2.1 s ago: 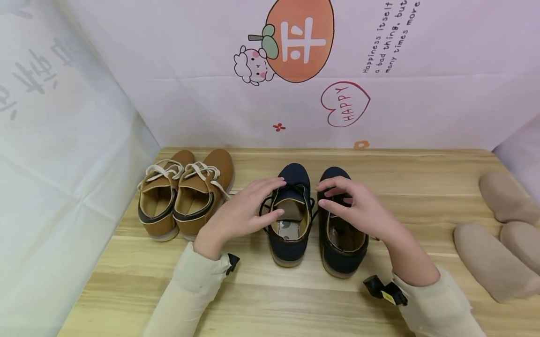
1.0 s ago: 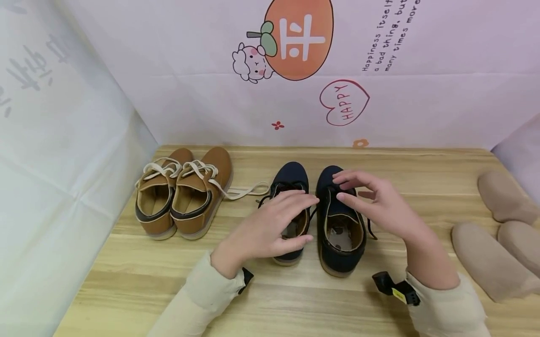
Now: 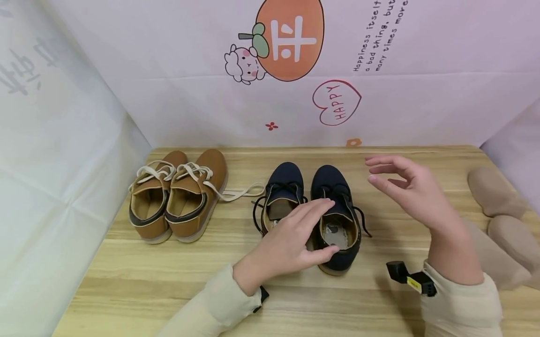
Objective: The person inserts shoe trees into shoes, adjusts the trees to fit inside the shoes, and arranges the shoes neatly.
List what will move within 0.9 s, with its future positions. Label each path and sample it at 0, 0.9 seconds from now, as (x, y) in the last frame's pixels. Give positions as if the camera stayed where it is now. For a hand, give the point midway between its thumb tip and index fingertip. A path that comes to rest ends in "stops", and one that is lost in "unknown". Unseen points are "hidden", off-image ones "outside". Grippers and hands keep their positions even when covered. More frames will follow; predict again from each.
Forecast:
right hand: (372, 171) (411, 162)

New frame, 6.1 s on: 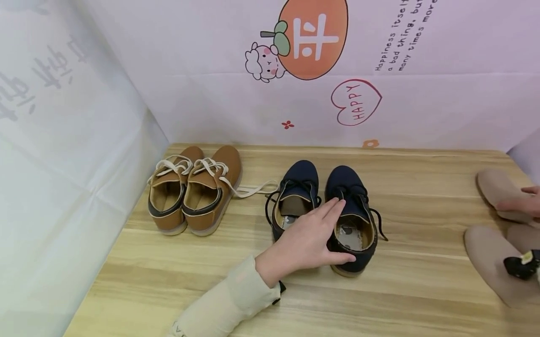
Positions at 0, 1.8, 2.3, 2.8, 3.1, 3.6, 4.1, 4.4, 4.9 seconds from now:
beige foam shoe tree: hidden (492, 161) (483, 156) (468, 158) (463, 161) (449, 170) (441, 178) (430, 184) (418, 195)

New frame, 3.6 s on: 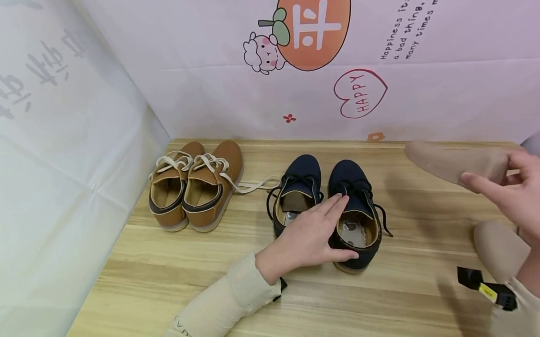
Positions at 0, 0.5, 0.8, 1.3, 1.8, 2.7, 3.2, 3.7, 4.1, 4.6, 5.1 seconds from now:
beige foam shoe tree: (458, 165) (450, 173) (438, 180) (424, 191) (411, 206) (396, 225) (382, 223) (375, 223) (372, 226) stops
right hand: (482, 176) (473, 182) (461, 186) (450, 192) (432, 201) (409, 219) (392, 217) (384, 220) (387, 220) (388, 217) (387, 227)

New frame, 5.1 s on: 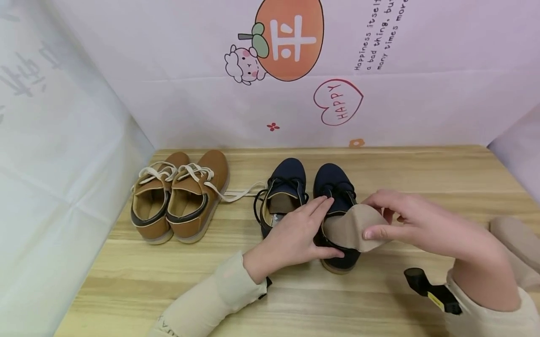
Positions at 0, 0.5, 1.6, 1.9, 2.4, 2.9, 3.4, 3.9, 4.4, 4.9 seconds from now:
beige foam shoe tree: (353, 228) (347, 230) (345, 228) (344, 228) stops
right hand: (366, 227) (360, 230) (352, 210) (353, 212) (353, 208) (351, 213) (349, 211) (346, 210) unknown

